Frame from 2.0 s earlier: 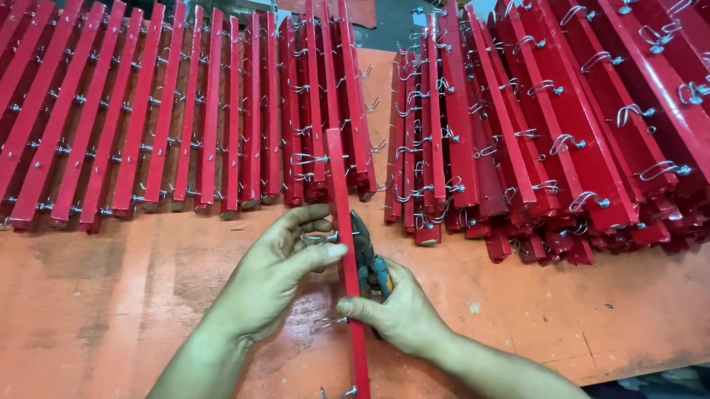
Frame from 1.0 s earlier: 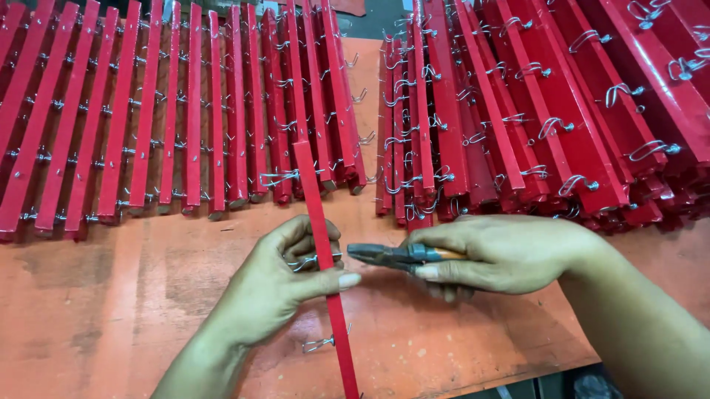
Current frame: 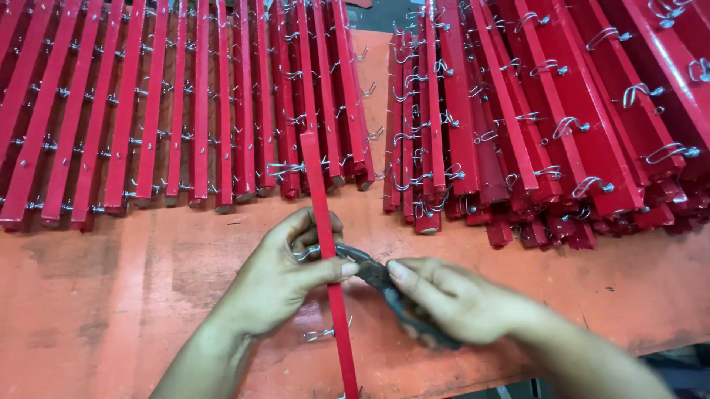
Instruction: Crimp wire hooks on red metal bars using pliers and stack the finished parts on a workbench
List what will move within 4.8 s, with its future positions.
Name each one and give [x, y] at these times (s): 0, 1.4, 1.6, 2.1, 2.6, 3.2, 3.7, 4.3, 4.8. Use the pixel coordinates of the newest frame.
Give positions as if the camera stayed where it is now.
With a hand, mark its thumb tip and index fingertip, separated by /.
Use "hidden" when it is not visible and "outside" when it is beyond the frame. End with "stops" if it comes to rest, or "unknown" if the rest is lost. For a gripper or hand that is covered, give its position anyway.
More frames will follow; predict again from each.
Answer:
red bar with wire hooks: [334, 283] [345, 297] [333, 297] [315, 300] [315, 295] [309, 292] [314, 287] [313, 285] [304, 285]
pliers with blue-orange handles: [394, 290] [388, 275] [384, 281] [424, 218] [418, 217] [405, 234] [372, 259] [361, 273] [365, 302]
left hand: [354, 270]/[339, 233] [326, 182]/[327, 156] [328, 187]/[331, 162] [313, 204]/[307, 163] [320, 211]/[307, 168] [311, 208]/[301, 169] [312, 194]/[306, 160] [277, 148]/[267, 136] [220, 138]/[221, 119]
right hand: [393, 270]/[382, 300] [345, 325]/[347, 270] [339, 332]/[341, 279] [408, 221]/[411, 233] [405, 215]/[395, 225] [370, 195]/[399, 247] [341, 238]/[339, 287] [352, 289]/[348, 254] [357, 313]/[330, 312]

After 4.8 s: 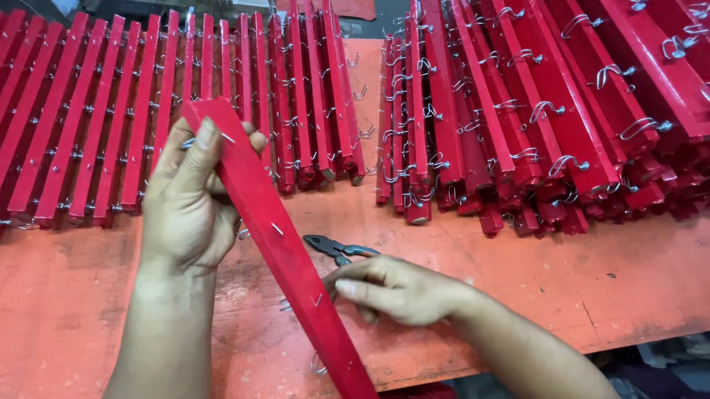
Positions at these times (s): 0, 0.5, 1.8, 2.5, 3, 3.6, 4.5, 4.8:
red bar with wire hooks: [288, 260] [173, 213] [309, 274] [292, 169] [296, 126] [294, 75] [285, 76] [284, 81]
pliers with blue-orange handles: [346, 252] [346, 252] [346, 252] [346, 252] [346, 252] [346, 252] [346, 252] [324, 235]
left hand: [208, 128]/[212, 115] [32, 233]/[46, 143] [288, 291]/[312, 266] [298, 189]/[283, 171] [269, 172]/[265, 151] [289, 197]/[277, 176] [294, 207]/[279, 173] [300, 209]/[281, 175]
right hand: [340, 289]/[319, 292] [331, 254]/[323, 223] [319, 264]/[305, 237] [301, 268]/[318, 244] [303, 219]/[321, 196] [289, 141]/[303, 123] [276, 151]/[290, 120] [312, 254]/[339, 235]

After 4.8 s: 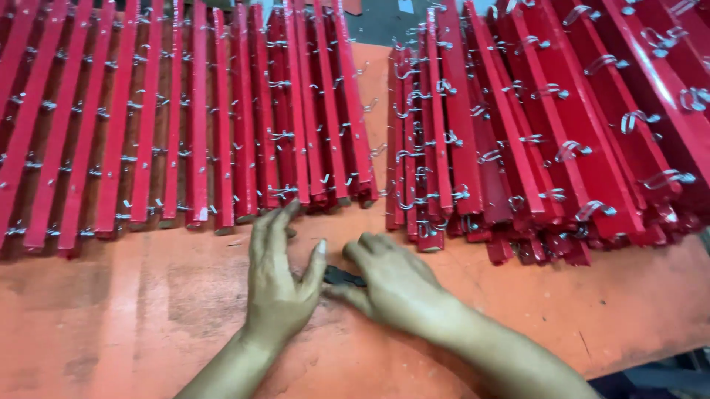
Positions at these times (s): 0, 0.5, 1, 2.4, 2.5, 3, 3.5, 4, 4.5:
pliers with blue-orange handles: [353, 279] [350, 276] [373, 294] stops
red bar with wire hooks: [593, 22] [593, 22] [593, 22] [663, 43] [638, 55] [441, 174] [388, 297] [371, 317] [373, 308]
left hand: [318, 243]/[297, 204] [352, 272]/[351, 259] [473, 229]/[471, 181] [619, 96]/[628, 77] [613, 73]/[600, 68] [453, 200]/[418, 169] [386, 343]/[366, 293] [333, 191]/[330, 166] [315, 173]/[332, 152]
right hand: [326, 290]/[353, 266] [348, 299]/[363, 276] [477, 248]/[500, 203] [666, 90]/[671, 83] [649, 92]/[658, 95] [457, 227]/[452, 215] [387, 239]/[371, 236] [370, 272]/[346, 266] [366, 271]/[350, 259]

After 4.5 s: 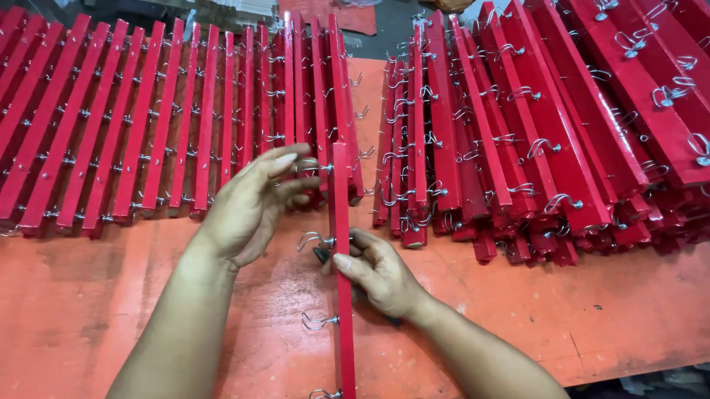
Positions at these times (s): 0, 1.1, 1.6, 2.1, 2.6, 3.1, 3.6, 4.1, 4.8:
pliers with blue-orange handles: [355, 286] [352, 275] [356, 261] [388, 223] [380, 211] [363, 228] [347, 240] [372, 243] [366, 251]
red bar with wire hooks: [343, 288] [296, 287] [300, 296] [305, 299] [308, 296] [305, 292] [319, 292] [350, 290] [343, 292]
left hand: [287, 161]/[307, 145] [305, 187]/[296, 158] [309, 202]/[301, 169] [317, 210]/[310, 175] [322, 213]/[316, 176] [312, 207]/[306, 175] [325, 186]/[313, 156] [280, 199]/[297, 210] [303, 223]/[315, 221]
right hand: [337, 254]/[326, 244] [342, 314]/[363, 269] [359, 280]/[369, 262] [385, 230]/[376, 238] [381, 225]/[382, 237] [356, 199]/[379, 252] [342, 232]/[332, 252] [347, 280]/[358, 261] [340, 294]/[350, 270]

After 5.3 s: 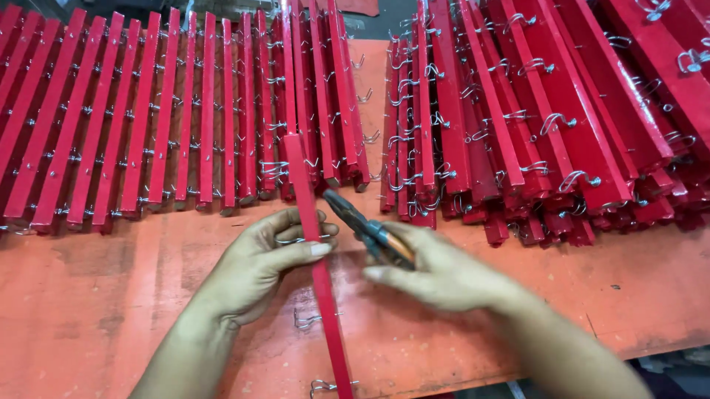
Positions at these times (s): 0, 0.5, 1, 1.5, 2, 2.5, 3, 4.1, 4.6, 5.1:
pliers with blue-orange handles: [372, 234] [391, 252] [388, 252] [356, 292] [356, 268] [383, 210] [375, 215] [412, 250] [411, 248] [378, 269]
red bar with wire hooks: [322, 283] [321, 288] [322, 285] [315, 284] [321, 251] [350, 193] [311, 192] [304, 189] [311, 188] [297, 189]
left hand: [327, 250]/[325, 217] [338, 266]/[329, 226] [341, 265]/[331, 228] [331, 255]/[320, 225] [330, 187]/[297, 153] [344, 251]/[335, 186] [357, 258]/[347, 215] [361, 269]/[343, 233] [365, 269]/[347, 223] [346, 251]/[327, 213]
right hand: [366, 275]/[367, 255] [406, 263]/[413, 274] [392, 259]/[416, 276] [364, 269]/[368, 327] [336, 320]/[338, 280] [352, 261]/[375, 246] [339, 280]/[343, 228] [427, 270]/[418, 262] [429, 270]/[427, 265] [386, 256]/[391, 301]

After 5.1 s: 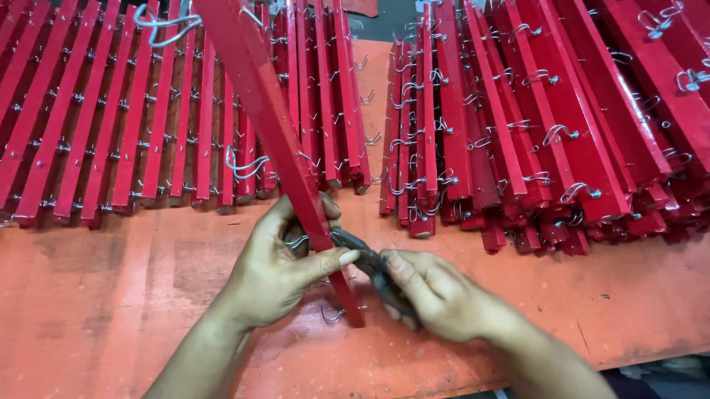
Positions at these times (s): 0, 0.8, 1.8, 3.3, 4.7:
pliers with blue-orange handles: [379, 273] [384, 239] [424, 214] [382, 262] [360, 279]
red bar with wire hooks: [300, 188] [323, 205] [379, 234] [363, 282] [339, 293]
left hand: [348, 253]/[330, 214] [338, 224]/[333, 212] [385, 265]/[386, 253] [352, 245]/[350, 214] [260, 189]/[329, 179]
right hand: [388, 259]/[391, 305] [359, 278]/[359, 221] [428, 253]/[397, 218] [356, 272]/[363, 269] [337, 301]/[342, 288]

